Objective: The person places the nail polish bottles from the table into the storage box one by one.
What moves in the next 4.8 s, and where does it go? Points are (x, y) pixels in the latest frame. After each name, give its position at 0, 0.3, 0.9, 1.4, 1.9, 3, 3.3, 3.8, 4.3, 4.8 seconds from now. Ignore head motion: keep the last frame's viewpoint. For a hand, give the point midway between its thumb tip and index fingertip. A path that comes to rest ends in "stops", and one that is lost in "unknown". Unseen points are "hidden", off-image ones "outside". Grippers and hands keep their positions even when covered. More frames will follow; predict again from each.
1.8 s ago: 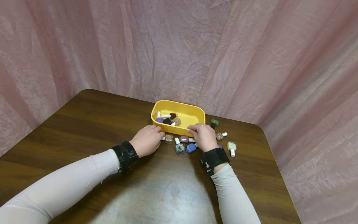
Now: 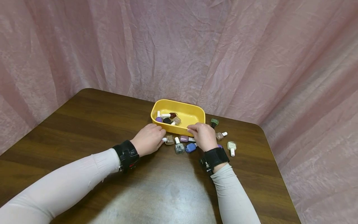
gold glitter nail polish bottle with white cap: (169, 140) (169, 140) (172, 135) (173, 128) (173, 120) (172, 111) (169, 110) (168, 109) (168, 109) hidden
left hand: (162, 139) (162, 138) (164, 134) (165, 128) (165, 120) (163, 112) stops

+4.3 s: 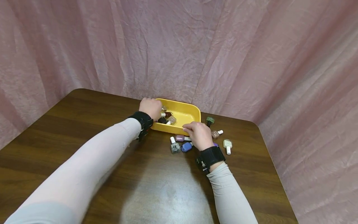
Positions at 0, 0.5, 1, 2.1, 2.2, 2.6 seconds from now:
left hand: (156, 112) (157, 112) (157, 111) (160, 109) (161, 110) (164, 118)

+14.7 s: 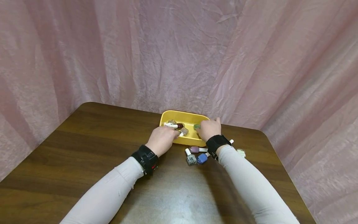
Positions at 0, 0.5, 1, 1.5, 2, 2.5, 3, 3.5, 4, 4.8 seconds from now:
right hand: (198, 131) (198, 127) (197, 125) (199, 128) (207, 135) (219, 144) (229, 152) (237, 156) (240, 163) (243, 160)

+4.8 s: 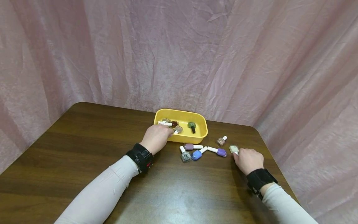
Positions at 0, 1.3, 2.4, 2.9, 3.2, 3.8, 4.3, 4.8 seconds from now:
pale cream nail polish bottle with white cap: (234, 150) (234, 151) (222, 140) (213, 135) (208, 131) (198, 128) (194, 128) (191, 129)
right hand: (235, 156) (237, 156) (225, 147) (217, 142) (212, 138) (202, 134) (197, 133) (195, 133)

